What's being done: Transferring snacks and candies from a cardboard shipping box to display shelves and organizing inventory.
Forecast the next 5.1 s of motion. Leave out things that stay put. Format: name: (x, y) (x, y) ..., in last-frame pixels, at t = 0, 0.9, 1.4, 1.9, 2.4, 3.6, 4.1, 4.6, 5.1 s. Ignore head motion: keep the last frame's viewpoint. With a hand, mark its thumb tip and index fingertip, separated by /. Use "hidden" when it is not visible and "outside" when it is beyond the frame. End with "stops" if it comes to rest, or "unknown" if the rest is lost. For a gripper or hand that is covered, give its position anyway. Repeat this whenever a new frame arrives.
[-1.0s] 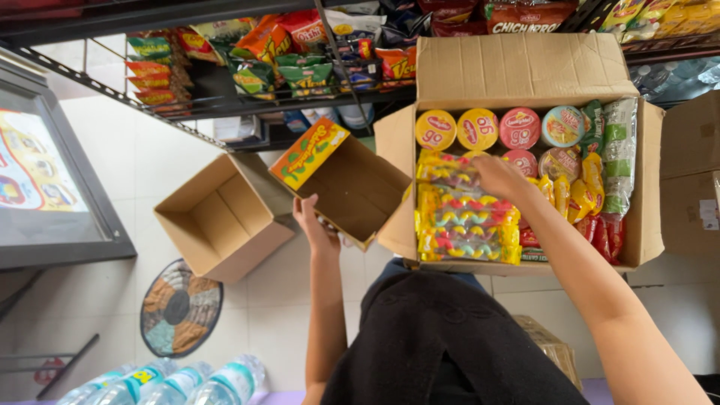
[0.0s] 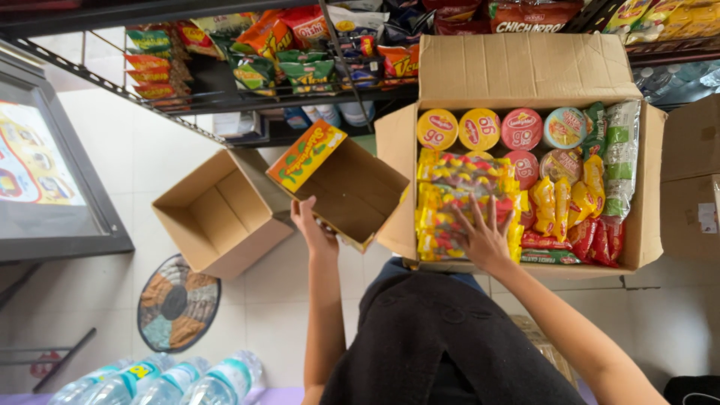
small open cardboard box with orange printed flap: (339, 185) (341, 187) (342, 188) (342, 192) (341, 195) (343, 200) (354, 191) stops
yellow candy pack: (467, 174) (467, 174) (477, 171) (474, 168) (480, 130) (481, 126) (477, 130) (483, 128) (483, 129)
yellow candy pack: (467, 207) (464, 202) (461, 192) stops
left hand: (311, 199)/(300, 193) (312, 200)/(299, 196) (314, 201)/(298, 197) (312, 205)/(297, 202) (311, 213)/(301, 205) (311, 217)/(300, 211) (322, 209)/(309, 201) stops
right hand: (451, 238)/(453, 205) (445, 224)/(444, 193) (468, 177)/(467, 161) (475, 182)/(479, 159) (480, 155)/(483, 117) (479, 146)/(476, 129) (463, 148)/(456, 120) (492, 136)/(484, 121) (491, 143)/(494, 115)

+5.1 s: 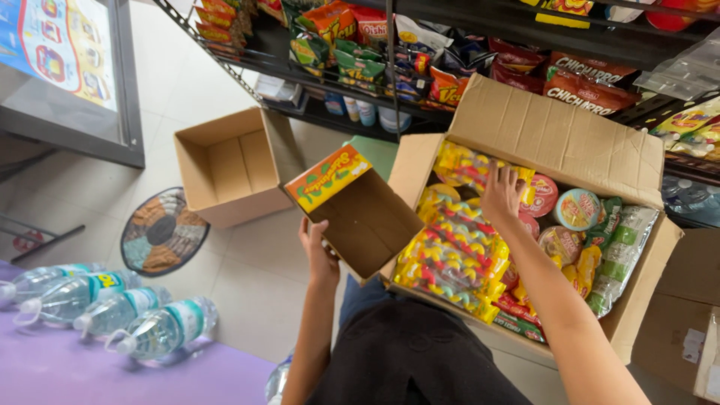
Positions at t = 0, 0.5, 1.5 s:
yellow candy pack: (484, 172) (473, 162) (473, 162)
yellow candy pack: (464, 222) (462, 203) (460, 204)
right hand: (489, 187)/(494, 161) (463, 201)/(466, 195) (441, 212)/(445, 188)

